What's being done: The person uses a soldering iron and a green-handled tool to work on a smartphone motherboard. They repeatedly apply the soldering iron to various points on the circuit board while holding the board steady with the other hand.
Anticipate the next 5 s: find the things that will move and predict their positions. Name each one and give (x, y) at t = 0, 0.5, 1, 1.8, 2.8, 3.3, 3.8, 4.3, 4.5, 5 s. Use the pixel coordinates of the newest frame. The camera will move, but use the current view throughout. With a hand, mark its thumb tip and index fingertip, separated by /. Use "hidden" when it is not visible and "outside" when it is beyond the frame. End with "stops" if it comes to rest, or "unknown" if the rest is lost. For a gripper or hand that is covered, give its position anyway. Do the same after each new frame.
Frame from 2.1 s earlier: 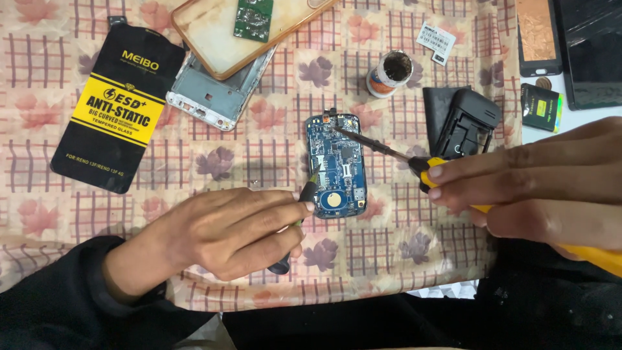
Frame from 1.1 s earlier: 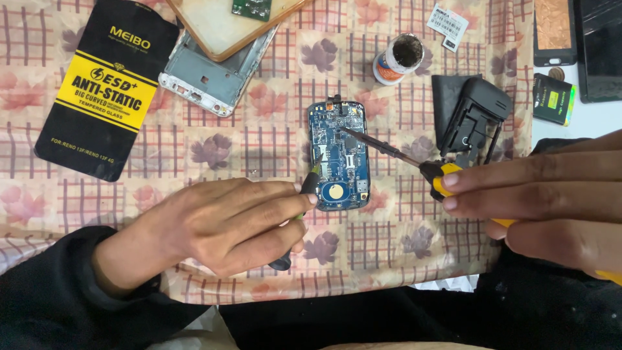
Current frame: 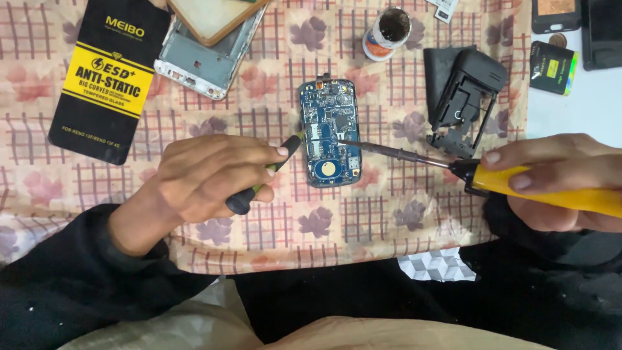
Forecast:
yellow soldering iron: (505, 182) (501, 192) (489, 189) (491, 183) (483, 194) (489, 189) (481, 196) (477, 196) (478, 198) (478, 201)
green and black screwdriver: (266, 173) (263, 169) (265, 169) (278, 179) stops
left hand: (280, 192)/(268, 171) (276, 184)/(257, 166) (275, 185)/(263, 170) (286, 200)/(274, 181) (289, 199)/(274, 180) (291, 198)/(275, 179) (287, 200)/(272, 178) (288, 201)/(272, 183) stops
right hand: (490, 188)/(513, 180) (524, 215)/(556, 209) (512, 213)/(559, 186) (518, 208)/(557, 184) (506, 228)/(547, 200) (501, 219)/(569, 194) (532, 234)/(576, 199) (525, 236)/(566, 201) (526, 237)/(571, 203) (522, 240)/(574, 205)

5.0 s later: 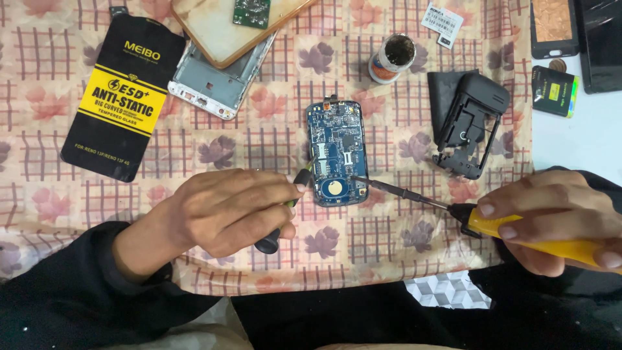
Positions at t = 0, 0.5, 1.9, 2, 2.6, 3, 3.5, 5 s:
yellow soldering iron: (496, 226) (497, 237) (481, 235) (479, 234) (475, 232) (479, 229) (476, 231) (466, 234)
right hand: (544, 268)/(601, 235) (559, 296)/(572, 246) (518, 274)/(517, 242) (512, 275)/(532, 246) (509, 273)/(510, 240) (525, 270)/(527, 233) (506, 269)/(504, 237) (498, 266)/(499, 238)

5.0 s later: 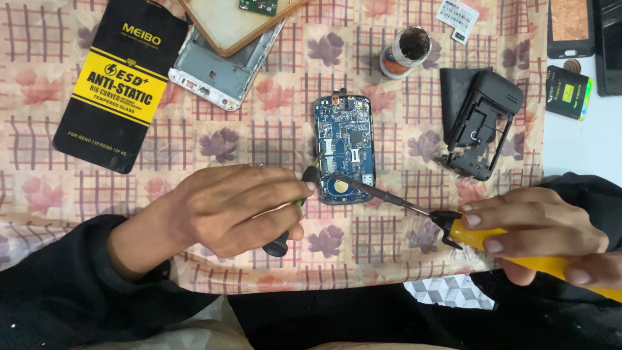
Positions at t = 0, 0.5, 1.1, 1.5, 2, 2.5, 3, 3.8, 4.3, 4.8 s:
yellow soldering iron: (476, 238) (473, 242) (472, 244) (477, 238) (501, 200) (480, 201) (494, 197) (473, 216) (472, 220) (464, 223)
left hand: (306, 230)/(294, 208) (307, 231)/(297, 208) (307, 231)/(291, 210) (307, 232)/(289, 211) (307, 234)/(295, 211) (308, 225)/(306, 210) (307, 219)/(316, 223) (307, 215)/(318, 221) (311, 216)/(311, 213) (311, 222)/(316, 227)
right hand: (509, 272)/(511, 243) (511, 278)/(525, 249) (504, 277)/(498, 253) (506, 271)/(522, 249) (502, 229)/(578, 233) (483, 232)/(534, 231) (489, 235)/(548, 234) (481, 237)/(517, 232) (476, 239)/(517, 231) (463, 244)/(540, 250)

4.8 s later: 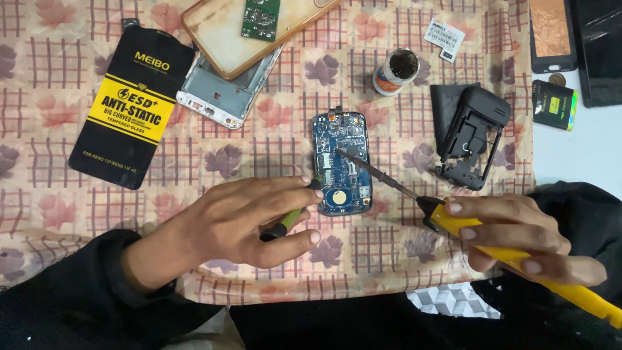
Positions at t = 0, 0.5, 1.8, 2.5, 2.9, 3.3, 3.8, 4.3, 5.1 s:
yellow soldering iron: (457, 227) (459, 223) (467, 224) (486, 255) (470, 253) (479, 242) (466, 232) (459, 225) (449, 223)
green and black screwdriver: (294, 213) (294, 214) (296, 214) (285, 204) (281, 205) (282, 204) (282, 213) stops
left hand: (309, 229)/(312, 232) (314, 231)/(316, 231) (308, 225)/(313, 227) (301, 218)/(302, 211) (296, 216)/(298, 209) (297, 214)/(301, 207) (304, 221)/(301, 217) (305, 220)/(301, 218) (306, 216)/(301, 218)
right hand: (457, 248)/(530, 249) (458, 242)/(533, 247) (467, 243)/(527, 238) (520, 306)/(523, 265) (499, 300)/(492, 261) (495, 286)/(518, 261) (467, 267)/(536, 273) (456, 258)/(517, 265) (447, 251)/(507, 259)

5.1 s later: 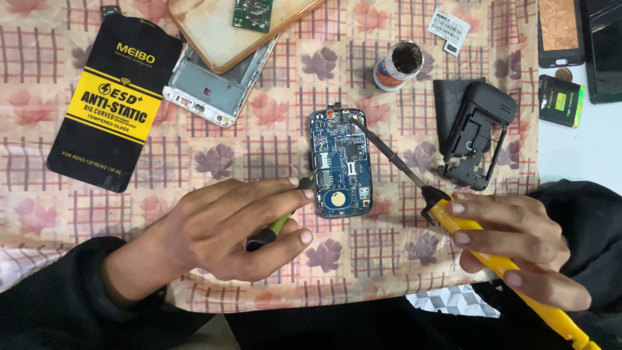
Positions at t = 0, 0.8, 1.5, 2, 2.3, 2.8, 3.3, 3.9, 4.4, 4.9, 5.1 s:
yellow soldering iron: (453, 225) (448, 225) (452, 226) (449, 222) (446, 224) (442, 231) stops
right hand: (449, 252)/(513, 265) (441, 246)/(513, 263) (450, 253)/(517, 262) (451, 251)/(519, 263) (444, 250)/(510, 260) (443, 256)/(503, 268) (439, 252)/(503, 267) (436, 252)/(496, 266) (435, 248)/(499, 264) (449, 263)/(516, 266) (446, 263)/(508, 263)

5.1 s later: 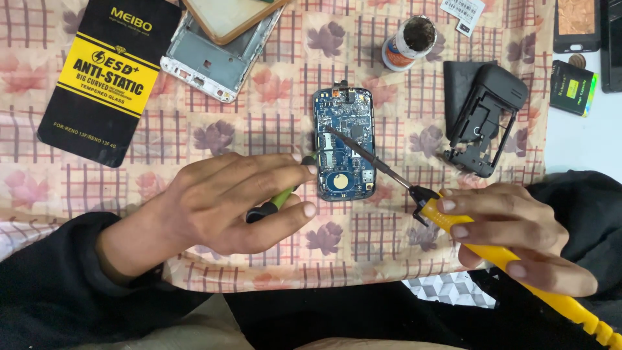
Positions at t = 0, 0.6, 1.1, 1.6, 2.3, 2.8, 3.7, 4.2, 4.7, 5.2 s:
yellow soldering iron: (446, 220) (458, 202) (463, 203) (473, 202) (493, 247) (483, 240) (483, 240) (509, 226) (560, 141) (519, 28)
left hand: (307, 205)/(305, 198) (309, 204)/(313, 198) (313, 207)/(308, 200) (312, 206)/(303, 201) (301, 189)/(301, 183) (306, 194)/(310, 190) stops
right hand: (449, 254)/(517, 256) (459, 225)/(532, 232) (472, 228)/(525, 228) (484, 229)/(552, 234) (520, 301)/(528, 257) (519, 290)/(531, 251) (516, 292)/(527, 252) (547, 274)/(547, 236) (577, 176)/(569, 164) (571, 78)/(540, 65)

